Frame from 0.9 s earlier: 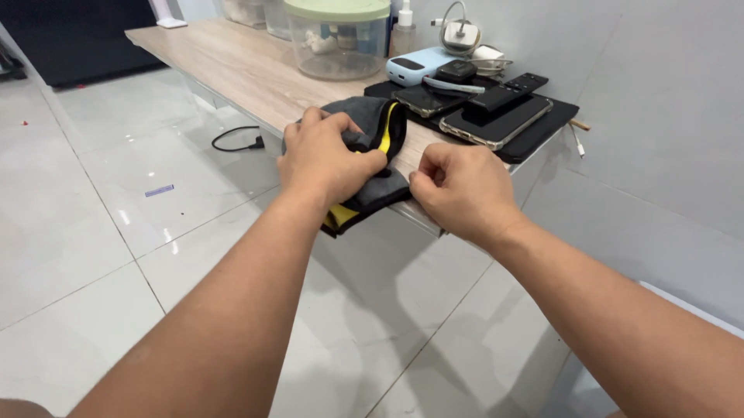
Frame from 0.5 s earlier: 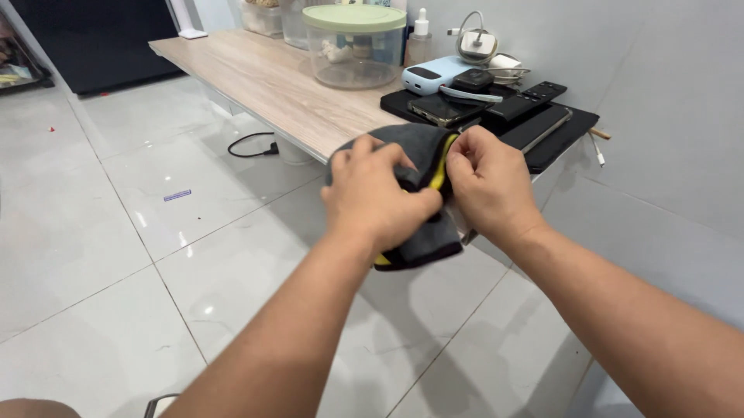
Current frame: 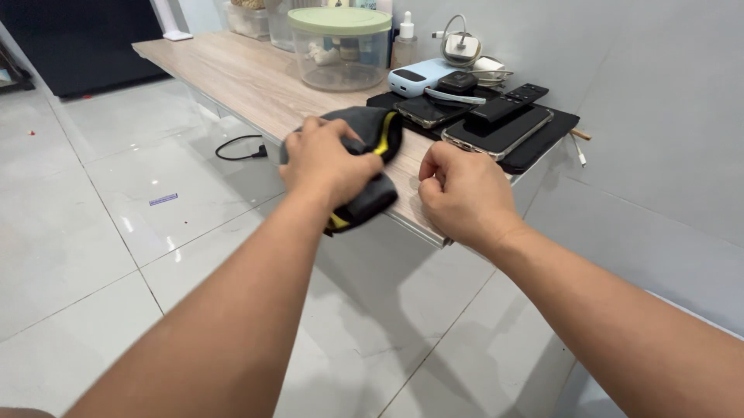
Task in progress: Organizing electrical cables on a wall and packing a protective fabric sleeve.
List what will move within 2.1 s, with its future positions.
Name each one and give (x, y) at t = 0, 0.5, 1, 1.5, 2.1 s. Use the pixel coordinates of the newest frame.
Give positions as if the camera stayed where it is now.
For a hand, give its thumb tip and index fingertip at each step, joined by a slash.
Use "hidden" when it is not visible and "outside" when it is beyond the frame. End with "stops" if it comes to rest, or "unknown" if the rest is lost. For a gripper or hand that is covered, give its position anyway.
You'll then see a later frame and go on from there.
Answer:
gray and yellow fabric sleeve: (346, 166) (350, 180) (343, 154) (294, 120) (270, 115)
left hand: (377, 170)/(360, 149) (383, 183)/(365, 161) (385, 147)/(363, 129) (325, 116)/(316, 102) (295, 118)/(284, 102)
right hand: (431, 181)/(429, 180) (428, 183)/(425, 183) (388, 138)/(384, 137) (352, 131)/(349, 131) (353, 132)/(351, 134)

